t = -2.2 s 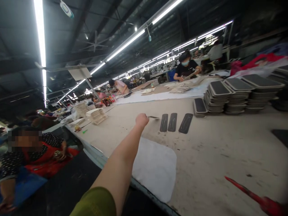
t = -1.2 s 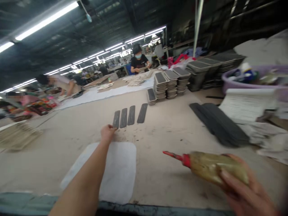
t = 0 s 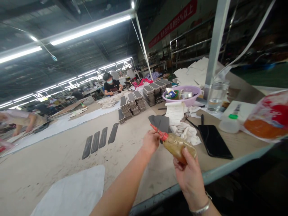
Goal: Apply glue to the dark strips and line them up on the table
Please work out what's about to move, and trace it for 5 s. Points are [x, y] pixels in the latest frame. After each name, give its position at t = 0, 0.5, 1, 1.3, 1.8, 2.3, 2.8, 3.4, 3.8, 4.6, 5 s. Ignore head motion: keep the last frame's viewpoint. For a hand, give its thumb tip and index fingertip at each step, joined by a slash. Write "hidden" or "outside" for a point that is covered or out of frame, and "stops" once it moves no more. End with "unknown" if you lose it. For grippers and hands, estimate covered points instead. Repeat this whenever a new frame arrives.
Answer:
glue bottle with red nozzle: [176, 146] [154, 159] [136, 179] [131, 185] [143, 175] [156, 162] [136, 183] [132, 189] [149, 176] [148, 174] [137, 189]
dark rounded strip: hidden [134, 163] [135, 166] [135, 167] [135, 168] [134, 169] [134, 168] stops
right hand: [184, 149]/[186, 145] [156, 161]/[164, 151] [137, 183]/[142, 168] [132, 189]/[134, 175] [144, 181]/[146, 168] [156, 165]/[158, 155] [136, 186]/[139, 172] [133, 191]/[134, 179] [149, 179]/[151, 167] [150, 179]/[150, 168] [141, 190]/[140, 179]

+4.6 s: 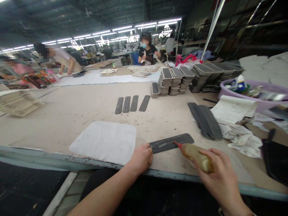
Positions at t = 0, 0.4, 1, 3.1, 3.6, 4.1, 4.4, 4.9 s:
glue bottle with red nozzle: [195, 156] [183, 163] [214, 150] hidden hidden hidden [227, 155] [253, 157]
dark rounded strip: [171, 143] [171, 142] [170, 143] [102, 97] [111, 108] stops
left hand: [152, 152]/[150, 156] [151, 153]/[151, 156] [151, 152]/[151, 156] [92, 103]/[93, 104] [111, 115]/[108, 114] [117, 110]/[113, 109] [162, 116]/[162, 115] [216, 135]/[212, 134]
right hand: [195, 161]/[200, 152] [186, 166]/[189, 156] [213, 152]/[223, 146] unknown

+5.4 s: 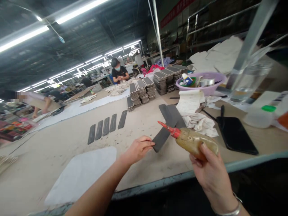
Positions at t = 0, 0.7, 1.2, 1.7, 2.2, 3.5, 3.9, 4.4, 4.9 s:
glue bottle with red nozzle: [194, 142] [153, 159] [139, 167] [134, 172] [153, 163] [133, 177] [152, 170] [152, 167] [163, 159]
dark rounded strip: [162, 137] [136, 151] [141, 156] [143, 156] [142, 157] [142, 157] [142, 156] [141, 154] [142, 153]
left hand: [153, 146]/[157, 144] [122, 170]/[125, 165] [122, 171]/[125, 168] [123, 172]/[126, 175] [122, 171]/[126, 174] [121, 171]/[123, 175] [122, 171]/[123, 174] [122, 171]/[123, 170] [123, 170]/[125, 171]
right hand: [201, 145]/[205, 139] [153, 164]/[162, 150] [140, 172]/[144, 159] [137, 176]/[137, 167] [155, 168]/[156, 158] [132, 182]/[136, 168] [152, 173]/[156, 160] [152, 170]/[157, 159] [160, 162]/[165, 151]

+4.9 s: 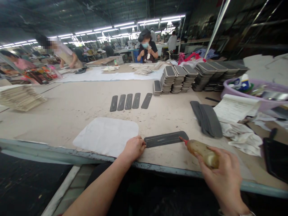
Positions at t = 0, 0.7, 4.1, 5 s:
glue bottle with red nozzle: [201, 153] [205, 144] [217, 153] [244, 155]
dark rounded strip: [166, 139] [165, 139] [107, 105] [107, 105]
left hand: [144, 145]/[145, 147] [144, 145]/[144, 148] [151, 113]/[151, 113] [209, 130]/[210, 133]
right hand: [196, 155]/[206, 148] [204, 147]/[214, 140] [228, 154]/[237, 150] [263, 159]/[258, 154]

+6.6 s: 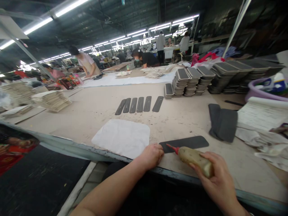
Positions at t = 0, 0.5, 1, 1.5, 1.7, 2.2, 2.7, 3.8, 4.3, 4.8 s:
glue bottle with red nozzle: [193, 160] [188, 160] [219, 158] [218, 161] [193, 161] [189, 167] [230, 165] [209, 167] [230, 155] [233, 169]
right hand: [195, 164]/[202, 156] [191, 166]/[193, 157] [218, 162]/[226, 155] [214, 165]/[228, 156] [194, 165]/[202, 156] [190, 171]/[194, 161] [229, 168]/[242, 162] [211, 173]/[216, 163] [229, 159]/[243, 153] [229, 170]/[242, 162]

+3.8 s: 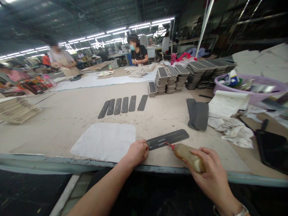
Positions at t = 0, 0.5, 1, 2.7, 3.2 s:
glue bottle with red nozzle: [187, 157] [202, 143] [205, 154] hidden hidden
dark rounded strip: [167, 139] [167, 139] [168, 139] [88, 114] [93, 113]
left hand: [147, 149]/[148, 152] [148, 149]/[147, 152] [147, 148]/[147, 152] [80, 120]/[80, 120] [95, 121]/[92, 120]
right hand: [188, 161]/[192, 152] [202, 146]/[211, 139] [202, 155]/[211, 147] unknown

